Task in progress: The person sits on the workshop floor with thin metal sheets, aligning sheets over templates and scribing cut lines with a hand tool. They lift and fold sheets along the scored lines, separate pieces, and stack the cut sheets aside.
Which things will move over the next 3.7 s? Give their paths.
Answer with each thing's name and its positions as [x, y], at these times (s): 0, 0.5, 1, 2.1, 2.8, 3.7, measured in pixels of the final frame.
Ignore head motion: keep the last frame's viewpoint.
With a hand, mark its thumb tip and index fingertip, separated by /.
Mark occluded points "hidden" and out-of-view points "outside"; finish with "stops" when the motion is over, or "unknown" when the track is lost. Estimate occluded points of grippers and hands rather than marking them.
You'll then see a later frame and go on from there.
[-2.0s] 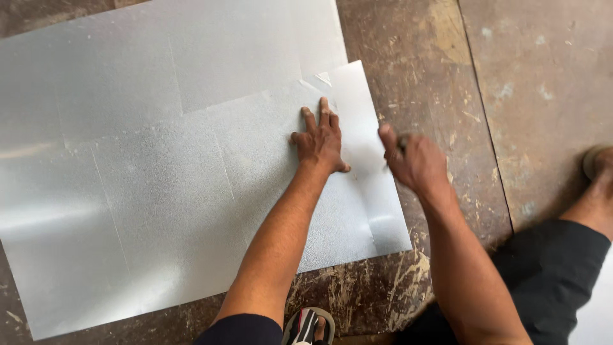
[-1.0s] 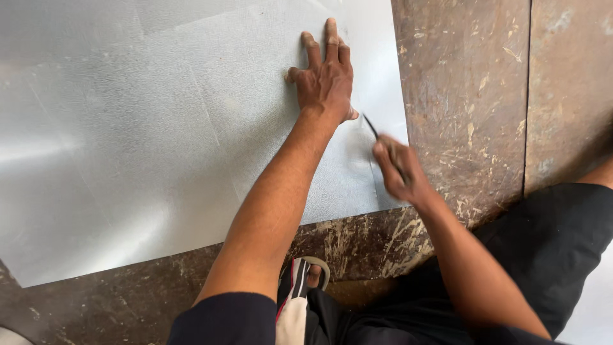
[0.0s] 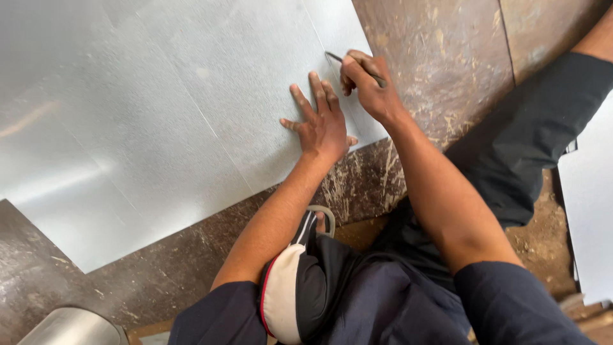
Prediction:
thin dark metal scriber: [355, 69] [417, 159] [409, 111] [420, 133] [317, 57] [305, 74]
small rectangular metal template sheet: [254, 79] [254, 79] [254, 79] [273, 80] [152, 37] [201, 57]
large galvanized metal sheet: [163, 120] [163, 120] [163, 120] [174, 110] [83, 97] [115, 99]
left hand: [357, 144]/[323, 82] [356, 136]/[324, 74] [282, 174]/[277, 164] [259, 178]/[266, 176] [156, 113]/[165, 115] [208, 90]/[170, 70]
right hand: [352, 63]/[354, 87] [383, 156]/[389, 165] [409, 117]/[409, 116] [395, 128]/[407, 131] [291, 46]/[295, 37] [292, 76]/[305, 76]

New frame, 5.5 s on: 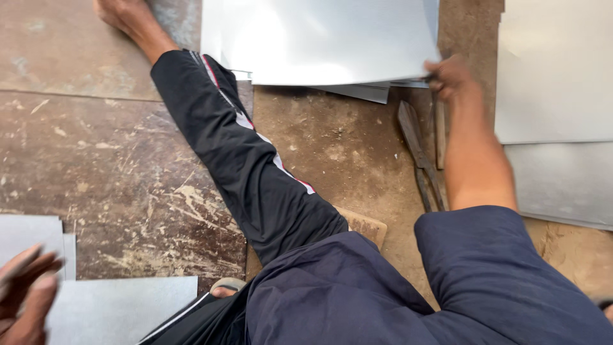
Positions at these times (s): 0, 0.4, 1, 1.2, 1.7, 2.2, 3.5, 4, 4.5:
thin dark metal scriber: [436, 73] [478, 5] [316, 150] [333, 90] [156, 130] [155, 201] [188, 245] [199, 226] [196, 227]
small rectangular metal template sheet: [120, 309] [120, 309] [120, 309] [120, 309] [120, 309] [120, 309] [156, 341] outside outside
large galvanized metal sheet: [330, 38] [312, 28] [294, 18] [280, 27] [9, 211] [36, 225] outside stops
left hand: [52, 279]/[42, 259] [242, 164]/[239, 133] [248, 73]/[243, 62] [193, 71]/[190, 69] outside [79, 342]/[71, 336] outside outside outside
right hand: [424, 51]/[424, 56] outside [319, 93]/[312, 98] [332, 53]/[330, 59] [104, 88]/[119, 86] [124, 208]/[128, 202] [183, 263]/[179, 255] [189, 244]/[196, 239] [185, 246]/[196, 240]

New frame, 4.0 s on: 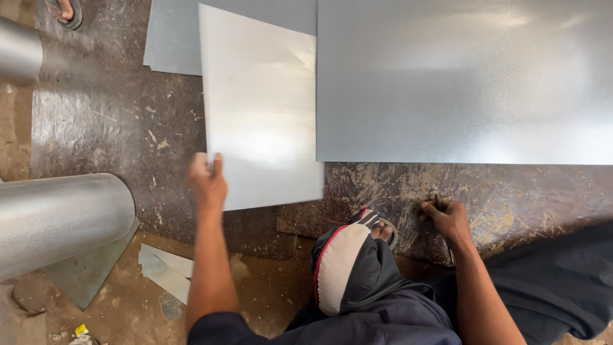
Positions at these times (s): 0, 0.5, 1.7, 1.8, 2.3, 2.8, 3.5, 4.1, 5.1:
thin dark metal scriber: [442, 216] [444, 216] [445, 202] [447, 205] outside [437, 169] [439, 169] [441, 171] [450, 183]
small rectangular metal template sheet: [266, 110] [295, 68] [362, 88] [352, 90] [364, 89] [358, 83] [355, 116] [358, 124] [358, 82]
left hand: [221, 152]/[217, 165] [231, 102]/[234, 115] [332, 135]/[319, 127] [329, 139]/[312, 131] [321, 165]/[312, 152] [313, 162]/[305, 152] [324, 179]/[306, 157] [321, 181]/[306, 160] [328, 180]/[313, 159]
right hand: [423, 203]/[423, 206] [424, 202]/[425, 209] [426, 196]/[430, 202] [428, 197]/[431, 202] outside/[612, 152] [420, 162]/[430, 171] [422, 167]/[429, 175] [420, 168]/[429, 176] [430, 168]/[438, 178]

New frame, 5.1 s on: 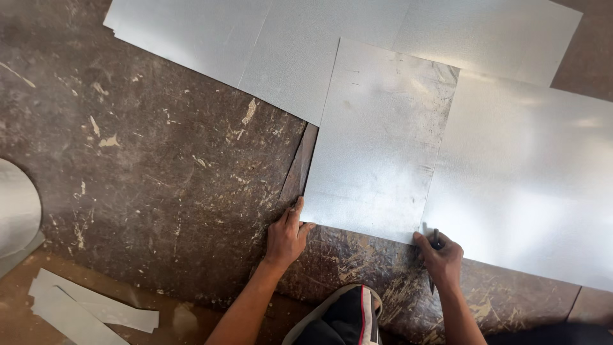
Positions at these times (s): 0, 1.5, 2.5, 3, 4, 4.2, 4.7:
thin dark metal scriber: [434, 257] [434, 259] [423, 239] [437, 237] [479, 93] [469, 111] [436, 254]
left hand: [311, 225]/[301, 200] [312, 225]/[301, 199] [375, 205]/[369, 170] [413, 196]/[418, 146] [413, 196]/[431, 139] [413, 199]/[431, 143] [407, 195]/[423, 144]
right hand: [418, 237]/[422, 247] [418, 237]/[423, 245] [410, 232]/[413, 241] [424, 227]/[424, 245] [476, 82]/[465, 99] [462, 113]/[458, 130] [436, 245]/[429, 260]

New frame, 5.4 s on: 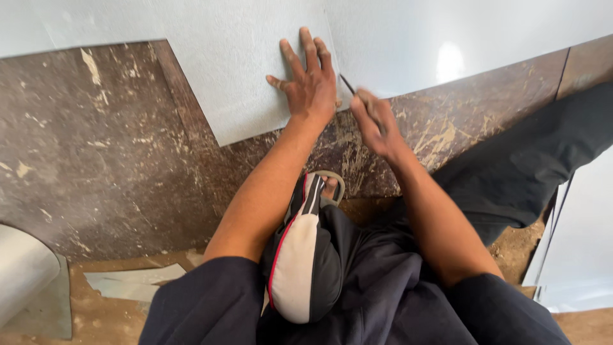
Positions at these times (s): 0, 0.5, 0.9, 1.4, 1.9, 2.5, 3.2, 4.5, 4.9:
thin dark metal scriber: [362, 102] [384, 111] [349, 92] [429, 124] [440, 116] [411, 94] [399, 91] stops
small rectangular metal template sheet: [249, 56] [249, 56] [239, 6] [330, 15] [333, 14] [287, 53] [274, 75] [281, 82] outside
large galvanized metal sheet: [412, 43] [412, 43] outside outside outside [390, 22] outside stops
left hand: [336, 99]/[316, 38] [294, 94]/[270, 60] [232, 114]/[202, 104] [220, 97]/[194, 94] [143, 100]/[138, 111] [259, 111]/[221, 61] [258, 114]/[231, 73] [251, 122]/[232, 80] [254, 116]/[228, 63]
right hand: [355, 101]/[360, 119] [373, 112]/[363, 93] [343, 91]/[342, 88] [410, 105]/[412, 103] [427, 94]/[429, 89] [393, 92]/[399, 85] [384, 88]/[388, 81] [383, 92]/[387, 90] [383, 85]/[391, 83]

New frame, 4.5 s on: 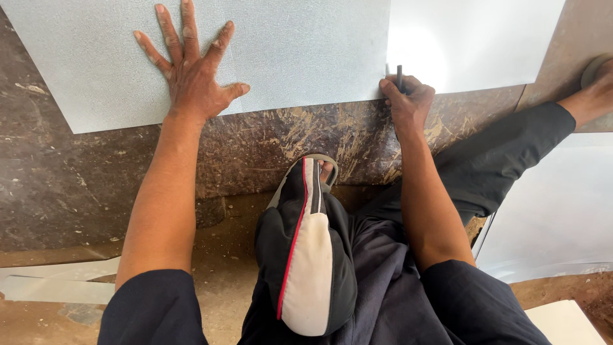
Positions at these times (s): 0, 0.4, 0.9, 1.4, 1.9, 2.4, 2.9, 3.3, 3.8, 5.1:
thin dark metal scriber: [399, 88] [398, 84] [399, 87] [399, 86] [399, 89] [399, 95] [404, 80] [393, 76] [379, 75] outside
small rectangular metal template sheet: [306, 46] outside outside outside outside [309, 12] [299, 28] [307, 23] outside outside
left hand: [238, 92]/[231, 38] [249, 84]/[230, 17] [248, 83]/[233, 18] [249, 82]/[233, 20] [248, 86]/[234, 23] [251, 83]/[237, 26] [251, 91]/[236, 25] [243, 92]/[229, 32] [366, 19]/outside [369, 26]/outside
right hand: [383, 82]/[385, 81] [383, 75]/[388, 75] [385, 77]/[391, 74] [384, 76]/[390, 73] [386, 75]/[390, 74] [387, 79]/[389, 76] [388, 78]/[391, 77] [375, 80]/[383, 86] [365, 76]/[375, 80] outside

